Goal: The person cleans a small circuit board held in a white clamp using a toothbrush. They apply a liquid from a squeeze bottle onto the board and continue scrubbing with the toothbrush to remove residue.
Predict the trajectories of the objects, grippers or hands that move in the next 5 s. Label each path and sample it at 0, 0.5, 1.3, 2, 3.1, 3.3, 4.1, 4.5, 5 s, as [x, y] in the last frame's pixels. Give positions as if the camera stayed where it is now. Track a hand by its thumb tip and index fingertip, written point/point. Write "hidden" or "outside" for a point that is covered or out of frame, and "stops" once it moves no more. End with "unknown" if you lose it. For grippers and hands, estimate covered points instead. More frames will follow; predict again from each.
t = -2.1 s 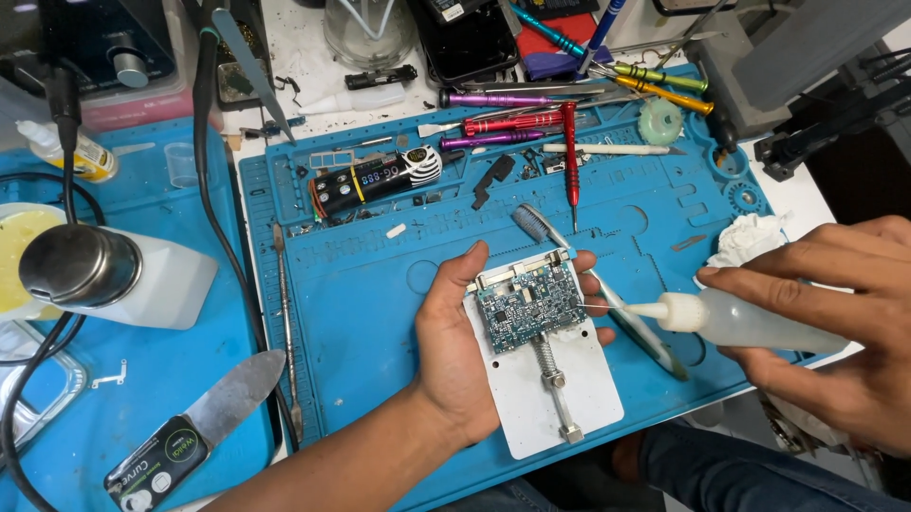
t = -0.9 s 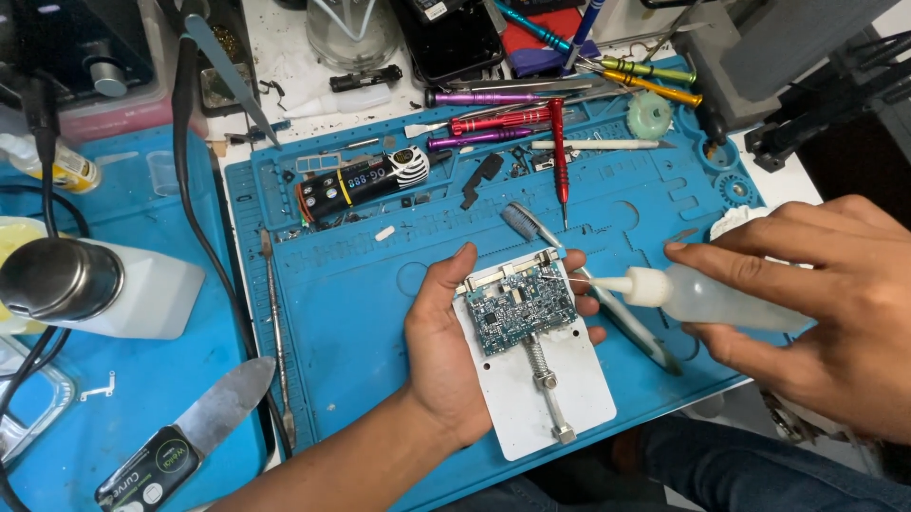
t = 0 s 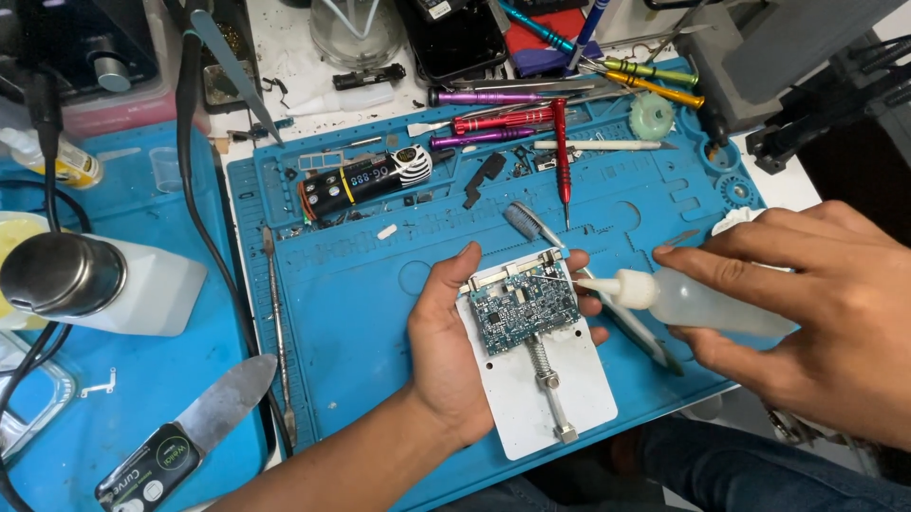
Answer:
translucent squeeze bottle: [697, 303] [700, 303] [653, 311] [656, 308] [662, 311] [662, 313] [708, 193] [680, 142] [732, 135]
right hand: [689, 338]/[664, 251] [686, 327]/[661, 253] [653, 345]/[620, 263] [652, 335]/[618, 255] [663, 349]/[627, 261] [661, 345]/[624, 263] [682, 233]/[692, 171] [659, 169]/[681, 129] [710, 163]/[746, 114]

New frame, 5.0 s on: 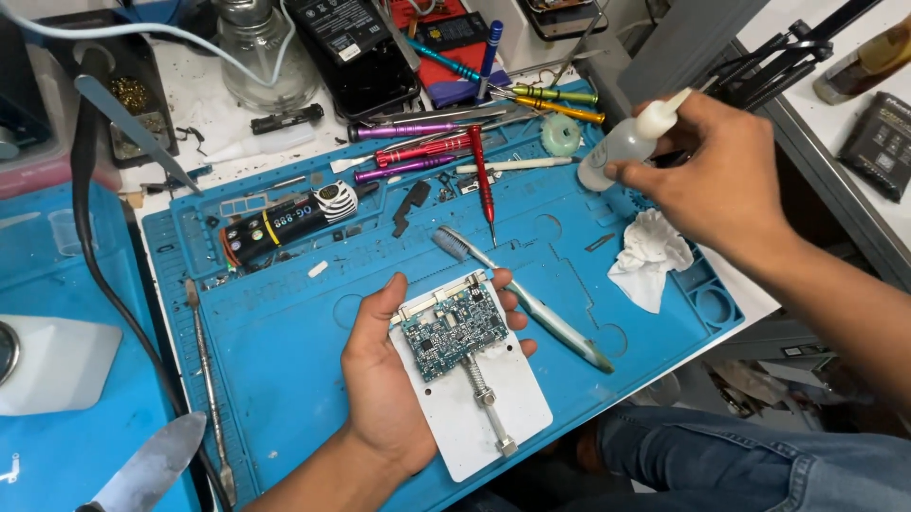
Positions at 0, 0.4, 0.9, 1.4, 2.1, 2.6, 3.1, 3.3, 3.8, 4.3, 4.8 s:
white clamp with circuit board: [471, 371] [473, 372] [472, 366] [482, 366] [489, 380] [499, 422] [499, 419] [502, 417] [479, 386] [481, 391] [483, 394]
translucent squeeze bottle: [625, 146] [619, 145] [605, 149] stops
green and white toothbrush: [525, 297] [525, 297] [528, 286] [567, 277] [546, 326] [580, 346] [564, 374] [568, 350] [538, 360] [551, 378] [566, 384]
left hand: [401, 278]/[504, 275] [398, 280]/[504, 274] [402, 276]/[502, 268] [407, 278]/[495, 270] [421, 299]/[503, 279] [474, 313]/[561, 326] [469, 315]/[554, 326] [470, 316]/[555, 319] [414, 315]/[499, 278] [415, 315]/[503, 283] [420, 315]/[509, 289]
right hand: [612, 172]/[634, 127] [611, 188]/[659, 103] [563, 327]/[543, 281] [641, 315]/[608, 249] [604, 362]/[571, 304] [643, 372]/[604, 321] [634, 397]/[590, 345] [634, 375]/[594, 322] [602, 386]/[561, 336] [620, 403]/[575, 354] [628, 406]/[594, 354]

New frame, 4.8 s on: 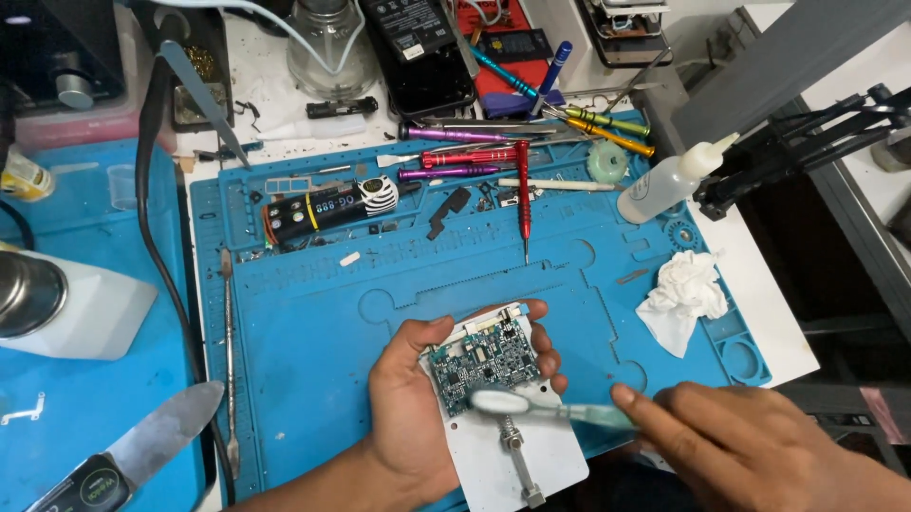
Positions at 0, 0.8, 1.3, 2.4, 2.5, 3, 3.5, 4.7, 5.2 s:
white clamp with circuit board: [503, 411] [503, 413] [507, 413] [508, 419] [509, 423] [511, 425] [510, 424] [498, 392] [502, 373]
green and white toothbrush: [589, 415] [627, 374] [628, 364] [604, 379] [569, 433] [566, 429] [563, 428] [553, 396] [557, 384]
left hand: [451, 321]/[543, 309] [456, 323]/[550, 313] [458, 325]/[553, 313] [465, 330]/[556, 324] [470, 336]/[559, 327] [473, 330]/[562, 329] [471, 328]/[563, 330] [439, 311]/[527, 290] [437, 304]/[514, 267]
right hand: [646, 448]/[620, 389] [678, 406]/[656, 354] [678, 407]/[657, 352] [653, 412]/[637, 361] [627, 460]/[594, 407] [621, 450]/[589, 403] [616, 452]/[587, 404] [602, 438]/[581, 378] [605, 423]/[586, 365]

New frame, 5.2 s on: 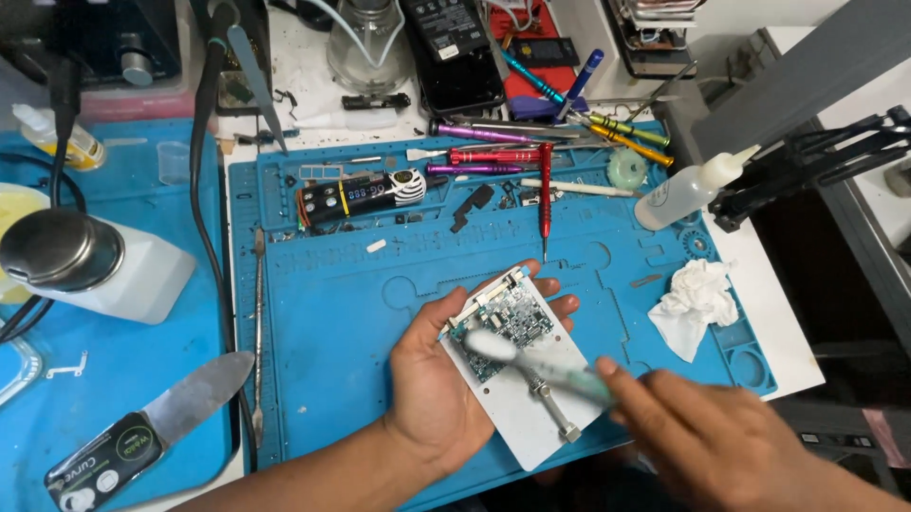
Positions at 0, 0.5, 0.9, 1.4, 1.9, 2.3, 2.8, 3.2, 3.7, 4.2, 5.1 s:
white clamp with circuit board: [522, 366] [520, 359] [527, 356] stops
green and white toothbrush: [574, 380] [582, 364] [596, 348] [573, 393] [588, 354] [595, 330] [597, 335] [575, 375] [581, 377] [595, 378] [597, 377]
left hand: [464, 295]/[537, 265] [452, 280]/[534, 264] [456, 281]/[532, 263] [471, 289]/[519, 255] [471, 303]/[519, 257] [474, 310]/[519, 260] [475, 314]/[521, 265] stops
right hand: [619, 421]/[604, 362] [629, 411]/[611, 350] [636, 395]/[624, 331] [625, 432]/[601, 371] [628, 404]/[619, 339] [633, 381]/[621, 318] [635, 382]/[624, 324] [618, 425]/[605, 362] [622, 425]/[609, 363] [636, 418]/[620, 364] [641, 413]/[626, 364]

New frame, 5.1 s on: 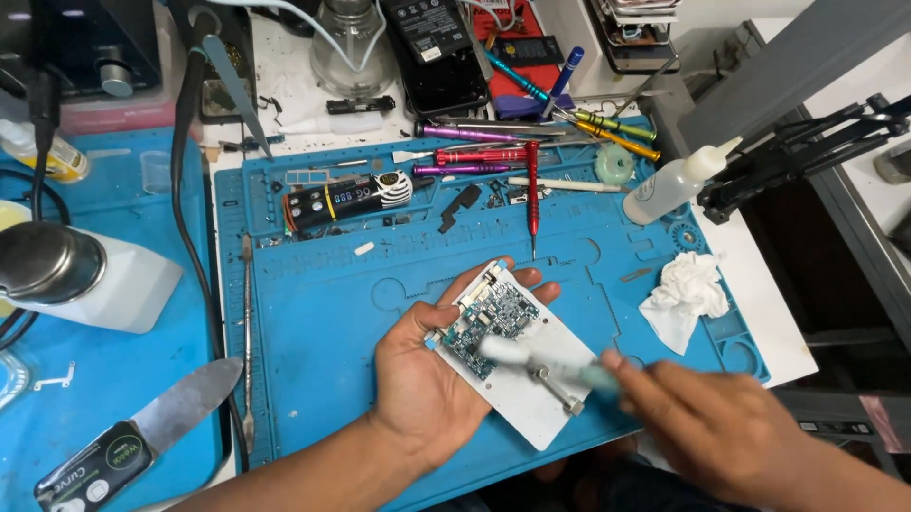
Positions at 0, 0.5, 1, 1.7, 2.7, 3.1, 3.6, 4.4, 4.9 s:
white clamp with circuit board: [514, 353] [515, 357] [533, 391] [530, 400] [477, 366] [477, 367] [471, 371] [474, 361] [473, 362]
green and white toothbrush: [587, 375] [579, 370] [593, 363] [593, 361] [650, 290] [590, 299] [530, 273] [484, 292] [477, 288]
left hand: [457, 314]/[510, 265] [459, 319]/[512, 265] [498, 334]/[558, 306] [511, 332]/[564, 315] [487, 363]/[484, 287] [485, 369]/[440, 297] [438, 406]/[475, 237] [447, 411]/[465, 248] [445, 414]/[461, 245]
right hand: [632, 411]/[614, 362] [632, 418]/[611, 357] [651, 353]/[601, 328] [662, 339]/[604, 329] [692, 314]/[660, 283] [645, 313]/[611, 285] [579, 258]/[536, 255] [506, 287]/[479, 265] [485, 282]/[472, 262]

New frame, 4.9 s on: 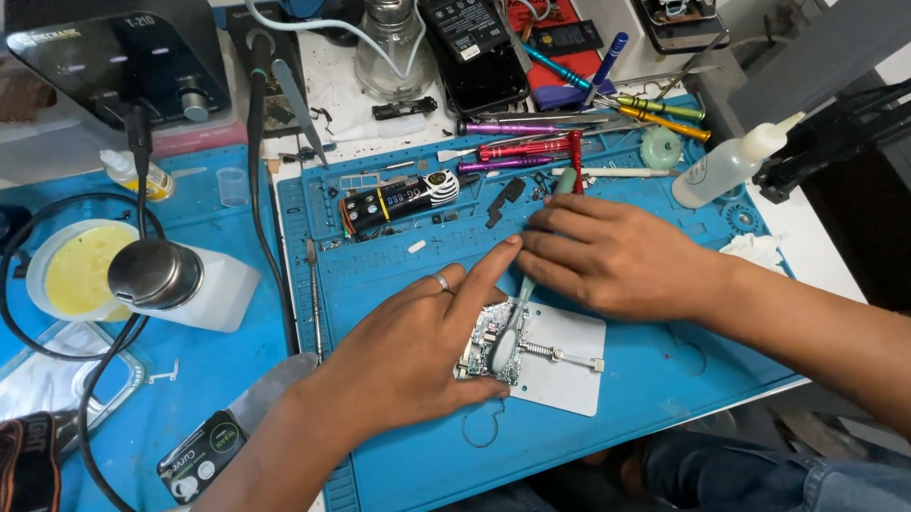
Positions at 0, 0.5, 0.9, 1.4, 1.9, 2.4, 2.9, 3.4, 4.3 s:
white clamp with circuit board: [531, 353] [532, 354] [531, 355] [531, 356] [532, 369] stops
green and white toothbrush: [530, 280] [524, 302] [543, 253] [539, 252] [534, 269] [534, 269] [528, 282] [526, 297] [524, 264]
left hand: [505, 402]/[513, 240] [492, 395]/[511, 239] [501, 400]/[510, 241] [501, 403]/[510, 238] [505, 429]/[517, 248] [502, 437]/[519, 252] [496, 433]/[518, 270] [496, 432]/[519, 273] [491, 444]/[516, 267]
right hand: [536, 275]/[523, 255] [536, 295]/[512, 278] [555, 248]/[531, 233] [549, 245]/[525, 230] [539, 263]/[521, 244] [539, 261]/[520, 245] [525, 273]/[511, 264] [529, 285]/[510, 279] [532, 248]/[514, 237]

